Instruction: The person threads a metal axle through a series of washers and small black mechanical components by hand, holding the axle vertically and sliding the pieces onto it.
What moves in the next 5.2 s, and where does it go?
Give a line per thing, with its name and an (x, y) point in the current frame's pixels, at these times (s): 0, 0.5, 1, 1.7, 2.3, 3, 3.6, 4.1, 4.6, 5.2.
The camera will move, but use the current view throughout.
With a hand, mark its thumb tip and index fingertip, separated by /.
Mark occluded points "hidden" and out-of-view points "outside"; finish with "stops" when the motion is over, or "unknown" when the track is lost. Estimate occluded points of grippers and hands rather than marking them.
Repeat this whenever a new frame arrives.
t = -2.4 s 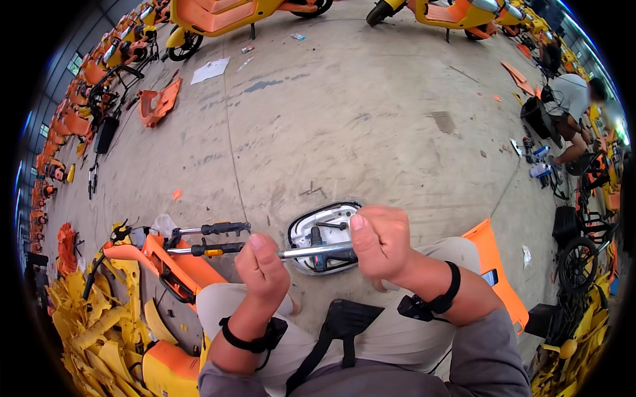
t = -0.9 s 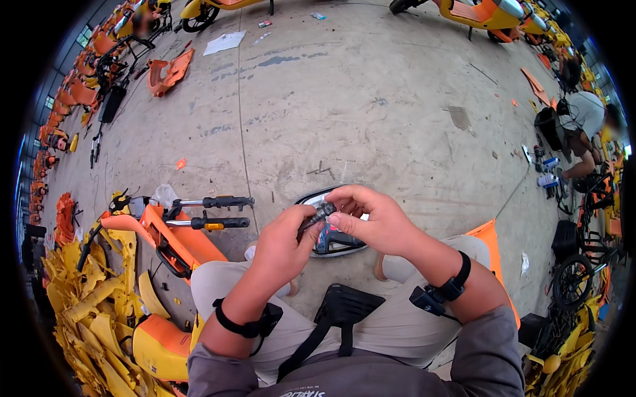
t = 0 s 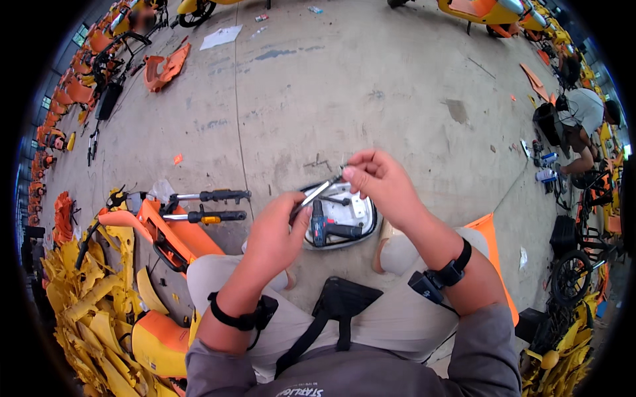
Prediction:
long metal axle bolt: (316, 193) (308, 187) (311, 195) (313, 196) (312, 202) (309, 205) (300, 207) (291, 193) (246, 195) (305, 206)
small black flange nut: (344, 173) (334, 162) hidden hidden hidden (338, 184) (327, 198) (309, 183) (213, 166) (271, 186)
left hand: (309, 211)/(302, 202) (299, 206)/(294, 198) (296, 206)/(295, 195) (302, 210)/(295, 197) (304, 218)/(300, 204) (304, 220)/(294, 210) (292, 218)/(289, 207) (285, 208)/(280, 197) (245, 190)/(248, 176) (271, 193)/(298, 190)
right hand: (347, 172)/(346, 162) (357, 160)/(358, 164) (343, 168)/(345, 193) (350, 160)/(354, 190) (342, 179)/(340, 184) (338, 190)/(329, 181) (328, 208)/(321, 194) (329, 204)/(324, 187) (328, 216)/(327, 209) (321, 227)/(332, 239)

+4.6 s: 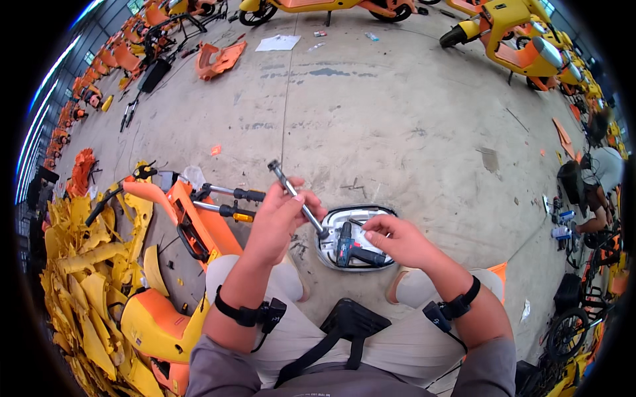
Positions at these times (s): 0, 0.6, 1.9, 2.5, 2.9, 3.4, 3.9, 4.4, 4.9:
long metal axle bolt: (299, 199) (352, 222) (369, 263) (323, 245) (333, 244) (329, 245) (325, 242) (321, 242) (347, 251)
small black flange nut: (273, 165) (324, 197) hidden hidden hidden hidden hidden hidden hidden
left hand: (300, 195)/(304, 183) (327, 203)/(349, 206) (342, 242)/(328, 239) (303, 209)/(293, 226) (309, 203)/(302, 225) (308, 214)/(307, 225) (303, 205)/(297, 223) (304, 211)/(299, 228) (331, 215)/(321, 234)
right hand: (367, 236)/(366, 230) (363, 244)/(368, 258) (365, 260)/(364, 283) (327, 254)/(339, 274) (331, 249)/(343, 263) (334, 257)/(347, 277) (332, 240)/(344, 276) (331, 245)/(345, 279) (340, 258)/(360, 273)

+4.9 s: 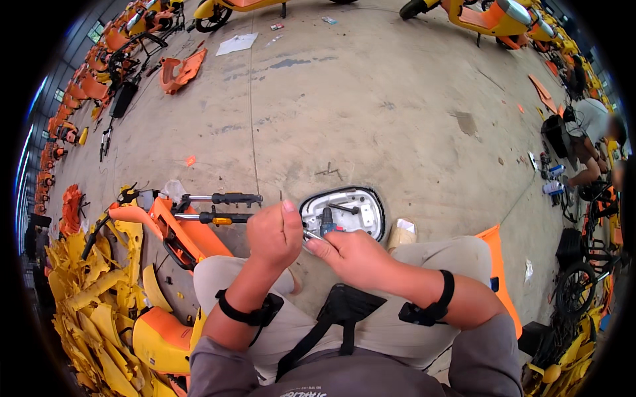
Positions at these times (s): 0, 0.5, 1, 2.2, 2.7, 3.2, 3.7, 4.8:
long metal axle bolt: (316, 237) (326, 221) (328, 217) (340, 231) (339, 232) (337, 231) (329, 228) (341, 229)
small black flange nut: hidden (291, 206) (304, 200) (324, 226) (324, 225) (321, 224) (312, 215) (310, 226)
left hand: (292, 204)/(287, 225) (299, 199)/(295, 206) (310, 217)/(312, 187) (331, 241)/(326, 219) (330, 240)/(325, 217) (327, 236)/(321, 216) (319, 225)/(310, 209) (318, 246)/(317, 214)
right hand: (309, 246)/(335, 258) (325, 227)/(344, 230) (333, 227)/(338, 237) (329, 238)/(323, 224) (330, 239)/(325, 220) (326, 239)/(331, 229) (321, 243)/(328, 236) (343, 238)/(344, 224)

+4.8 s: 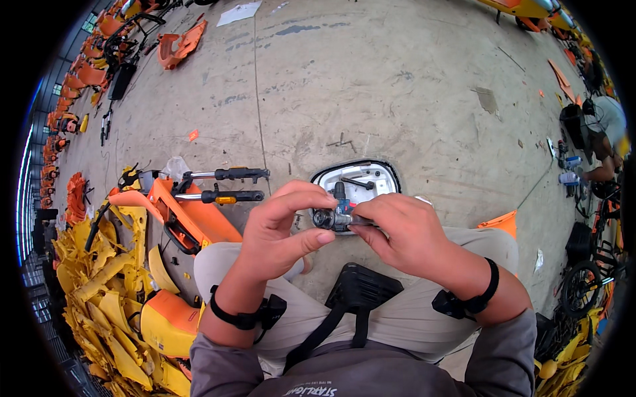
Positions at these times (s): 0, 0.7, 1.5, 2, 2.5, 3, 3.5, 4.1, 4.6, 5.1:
long metal axle bolt: (360, 221) (370, 216) (371, 216) (375, 214) (384, 239) (365, 248) (410, 187) (365, 196) (393, 182) (371, 203)
small black flange nut: (323, 218) (323, 215) (327, 212) (321, 207) (314, 194) (323, 201) (321, 190) (308, 185) (303, 191) (305, 197)
left hand: (332, 242)/(331, 205) (331, 233)/(333, 204) (334, 224)/(327, 203) (329, 215)/(323, 203) (296, 191)/(327, 186) (322, 215)/(332, 187) (319, 202)/(325, 176) (301, 198)/(308, 169) (302, 206)/(302, 175) (314, 214)/(308, 181)
right hand: (360, 229)/(363, 215) (382, 222)/(375, 205) (375, 225)/(371, 209) (370, 222)/(375, 206) (370, 240)/(361, 210) (358, 241)/(336, 208) (384, 181)/(380, 157) (355, 199)/(359, 211) (363, 207)/(379, 204) (382, 216)/(382, 197)

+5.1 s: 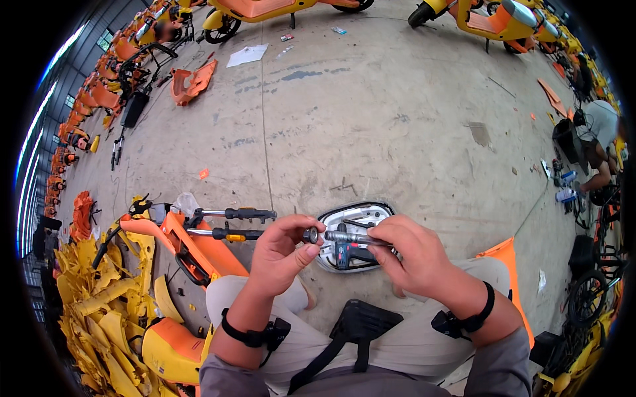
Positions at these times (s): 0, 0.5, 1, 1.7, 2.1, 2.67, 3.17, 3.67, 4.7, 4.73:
long metal axle bolt: (366, 239) (370, 239) (362, 244) (358, 244) (357, 245) (358, 242) (356, 245) stops
left hand: (318, 250)/(312, 221) (308, 246)/(311, 219) (308, 245)/(310, 216) (314, 245)/(314, 217) (315, 246)/(316, 218) (315, 246)/(314, 223) (314, 245)/(316, 229) (306, 242)/(303, 245) (323, 253)/(323, 224) (322, 253)/(322, 223)
right hand: (376, 250)/(374, 234) (375, 256)/(369, 234) (375, 257)/(374, 238) (375, 257)/(374, 245) (375, 257)/(373, 246) (383, 252)/(372, 244) (379, 254)/(370, 243) (380, 262)/(368, 254) (375, 261)/(371, 243) (374, 260)/(371, 243)

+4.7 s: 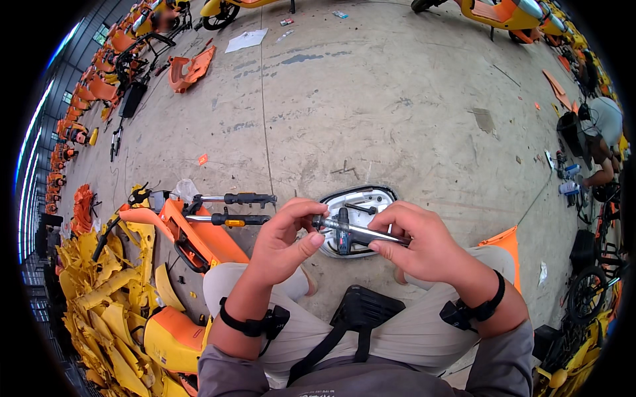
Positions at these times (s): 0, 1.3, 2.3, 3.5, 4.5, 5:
small black flange nut: (318, 222) (327, 227) (343, 239) (320, 215) (319, 215) (336, 235)
left hand: (322, 238)/(322, 207) (298, 201)/(315, 205) (290, 200)/(323, 211) (320, 215)/(330, 213) (322, 225)/(325, 211) (337, 246)/(333, 227)
right hand: (377, 246)/(373, 228) (375, 241)/(376, 232) (376, 247)/(376, 241) (372, 239)/(369, 225) (361, 243)/(361, 229) (364, 240)/(360, 225)

